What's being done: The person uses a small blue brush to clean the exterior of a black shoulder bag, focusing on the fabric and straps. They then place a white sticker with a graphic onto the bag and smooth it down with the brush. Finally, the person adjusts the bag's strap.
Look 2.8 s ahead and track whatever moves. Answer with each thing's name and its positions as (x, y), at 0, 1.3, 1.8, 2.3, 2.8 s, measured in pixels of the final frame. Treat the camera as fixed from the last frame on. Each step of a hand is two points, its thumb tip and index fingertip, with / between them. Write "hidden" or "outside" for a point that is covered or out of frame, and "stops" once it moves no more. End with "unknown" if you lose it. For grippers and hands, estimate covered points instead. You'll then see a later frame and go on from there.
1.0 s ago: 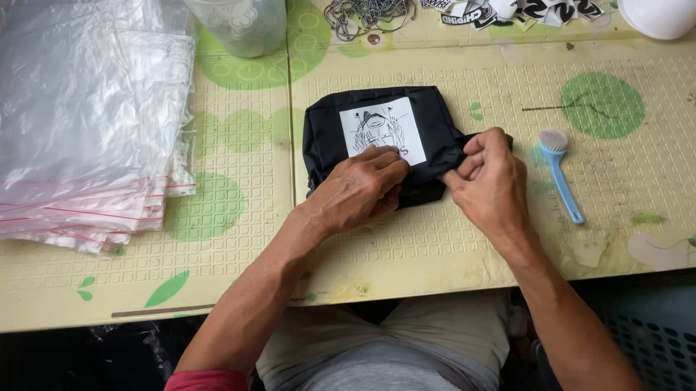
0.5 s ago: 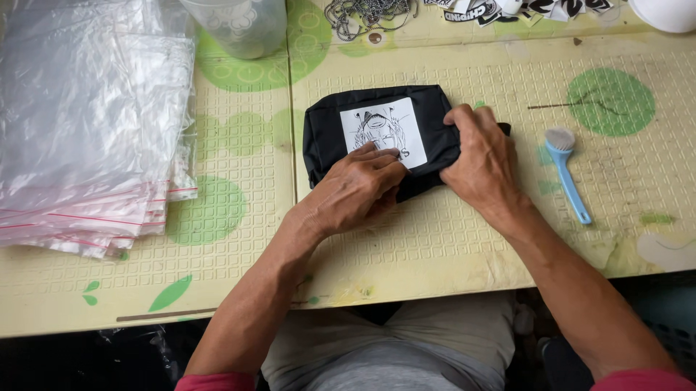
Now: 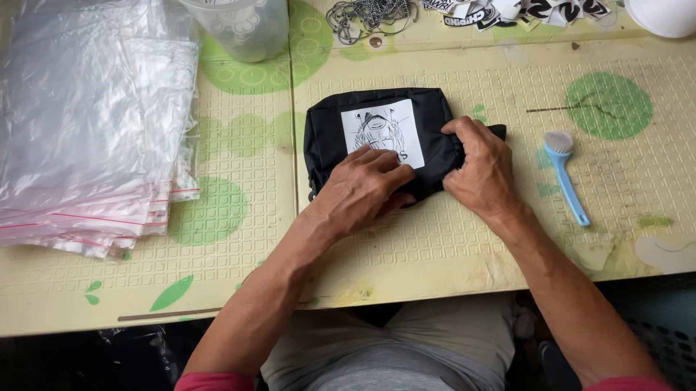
left hand: (406, 194)/(407, 179) (406, 180)/(397, 187) (408, 179)/(400, 183) (408, 178)/(399, 181) (402, 182)/(398, 181)
right hand: (445, 153)/(444, 129) (448, 186)/(445, 192) (441, 189)/(447, 191) (415, 189)/(431, 187) (444, 182)/(456, 189)

